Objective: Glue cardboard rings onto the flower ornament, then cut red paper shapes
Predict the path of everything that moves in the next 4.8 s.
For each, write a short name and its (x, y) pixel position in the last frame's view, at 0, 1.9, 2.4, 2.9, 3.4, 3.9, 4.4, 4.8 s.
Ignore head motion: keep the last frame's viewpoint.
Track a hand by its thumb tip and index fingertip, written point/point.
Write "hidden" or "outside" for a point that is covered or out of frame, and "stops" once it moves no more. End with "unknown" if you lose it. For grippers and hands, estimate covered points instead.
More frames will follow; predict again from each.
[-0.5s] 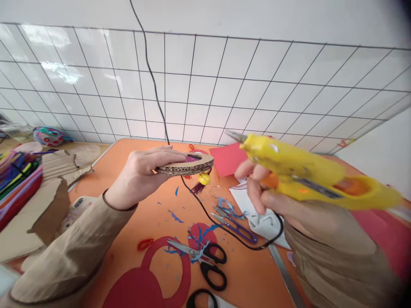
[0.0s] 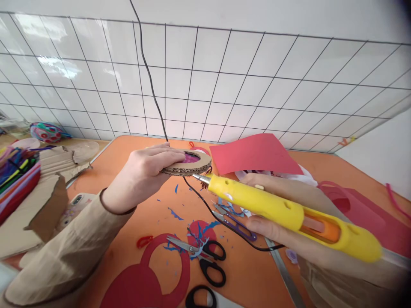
round cardboard flower ornament with tassel: (187, 162) (186, 171) (187, 171) (183, 166) (178, 159) (135, 118) (185, 158) (202, 181)
yellow hot glue gun: hidden hidden hidden (281, 191) (212, 185) (188, 183) (182, 194) (192, 198)
left hand: (180, 165)/(191, 159) (181, 170)/(190, 171) (183, 172)/(196, 171) (182, 169)/(194, 168) (174, 165)/(193, 157) (141, 139)/(139, 113) (175, 164)/(198, 159) (196, 184)/(213, 177)

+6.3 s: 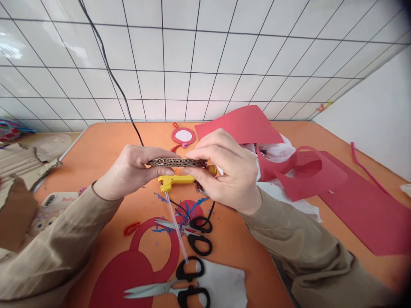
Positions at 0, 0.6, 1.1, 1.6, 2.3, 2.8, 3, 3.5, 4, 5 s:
round cardboard flower ornament with tassel: (178, 163) (175, 159) (181, 156) (180, 151) (149, 123) (150, 136) (137, 129) (123, 124) (130, 133) (140, 140)
yellow hot glue gun: (173, 181) (173, 181) (173, 181) (173, 181) (173, 181) (161, 179) (169, 165) (290, 113) hidden (271, 174)
left hand: (180, 174)/(181, 164) (173, 174)/(179, 149) (173, 165)/(185, 155) (165, 157)/(168, 146) (148, 142)/(139, 131) (140, 152)/(140, 145) (128, 147)/(129, 136) (117, 137)/(120, 123) (119, 155)/(132, 131) (132, 156)/(140, 136)
right hand: (188, 160)/(186, 166) (192, 156)/(194, 158) (199, 162)/(189, 153) (197, 154)/(198, 150) (201, 143)/(201, 147) (181, 177)/(164, 175) (189, 167)/(169, 157) (237, 137)/(238, 126) (236, 180)/(234, 167) (229, 173)/(239, 172)

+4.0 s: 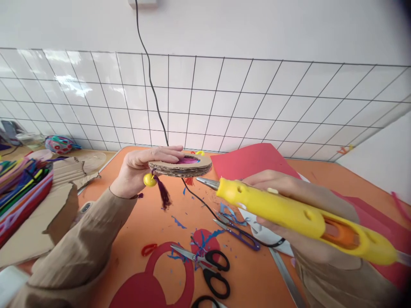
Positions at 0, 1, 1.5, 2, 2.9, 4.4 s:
round cardboard flower ornament with tassel: (180, 163) (184, 168) (179, 164) (163, 150) (186, 167) (206, 187)
yellow hot glue gun: (299, 216) (283, 207) (244, 188) (224, 179) hidden (195, 215)
left hand: (173, 177)/(181, 162) (177, 178)/(184, 165) (171, 179)/(180, 162) (155, 158)/(160, 149) (178, 176)/(184, 166) (202, 192)/(208, 183)

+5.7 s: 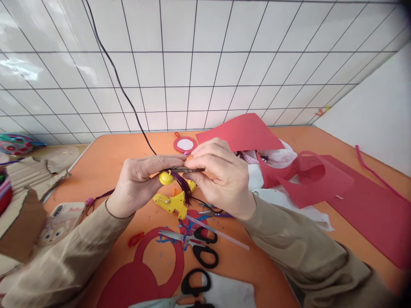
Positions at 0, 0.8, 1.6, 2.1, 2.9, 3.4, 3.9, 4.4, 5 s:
round cardboard flower ornament with tassel: (181, 169) (187, 154) (183, 163) (170, 146) (180, 156) (180, 162) (172, 164) (176, 167) (176, 169)
left hand: (176, 176)/(186, 163) (151, 154)/(162, 141) (175, 169)/(182, 151) (163, 166)/(182, 157) (168, 148)/(173, 152) (166, 147)/(171, 157) (157, 144)/(164, 157) (160, 145)/(169, 156) (157, 145)/(165, 158)
right hand: (182, 168)/(185, 171) (196, 153)/(198, 158) (189, 161)/(192, 166) (202, 144)/(199, 162) (199, 139)/(200, 156) (195, 143)/(202, 160) (189, 152)/(199, 164) (189, 154)/(177, 135) (189, 151)/(177, 147)

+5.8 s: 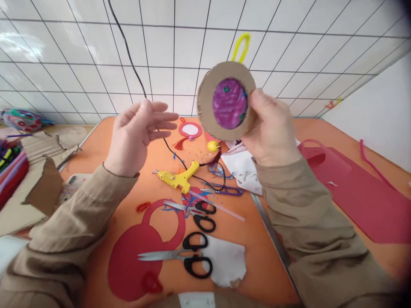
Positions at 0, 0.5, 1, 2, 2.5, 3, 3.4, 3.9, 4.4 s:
round cardboard flower ornament with tassel: (228, 102) (233, 163) (220, 160) (142, 129) (139, 157) (137, 184) (135, 204) (117, 169) hidden
small red paper circle: (195, 198) (195, 198) (195, 198) (195, 198) (195, 198) (198, 188) (207, 174) (217, 180) (215, 190)
left hand: (155, 97)/(168, 112) (157, 87)/(180, 133) unknown
right hand: (242, 95)/(238, 107) (247, 147)/(249, 159) (241, 155)/(241, 160) (194, 187)/(195, 190) (196, 187)/(198, 187) (200, 177)/(195, 177) (207, 163)/(202, 155) (214, 164)/(203, 157) (216, 172)/(210, 172)

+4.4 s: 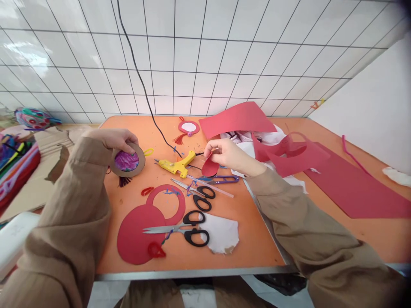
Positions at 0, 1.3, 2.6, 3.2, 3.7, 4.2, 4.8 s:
round cardboard flower ornament with tassel: hidden (122, 100) (103, 78) (168, 155) (157, 181) (162, 182) (162, 182)
yellow hot glue gun: (176, 166) (172, 167) hidden (132, 139) stops
small red paper circle: (211, 166) (200, 174) (200, 174) (200, 174) (208, 170) (206, 172) (207, 175)
right hand: (212, 158)/(207, 158) (181, 162)/(177, 163) unknown

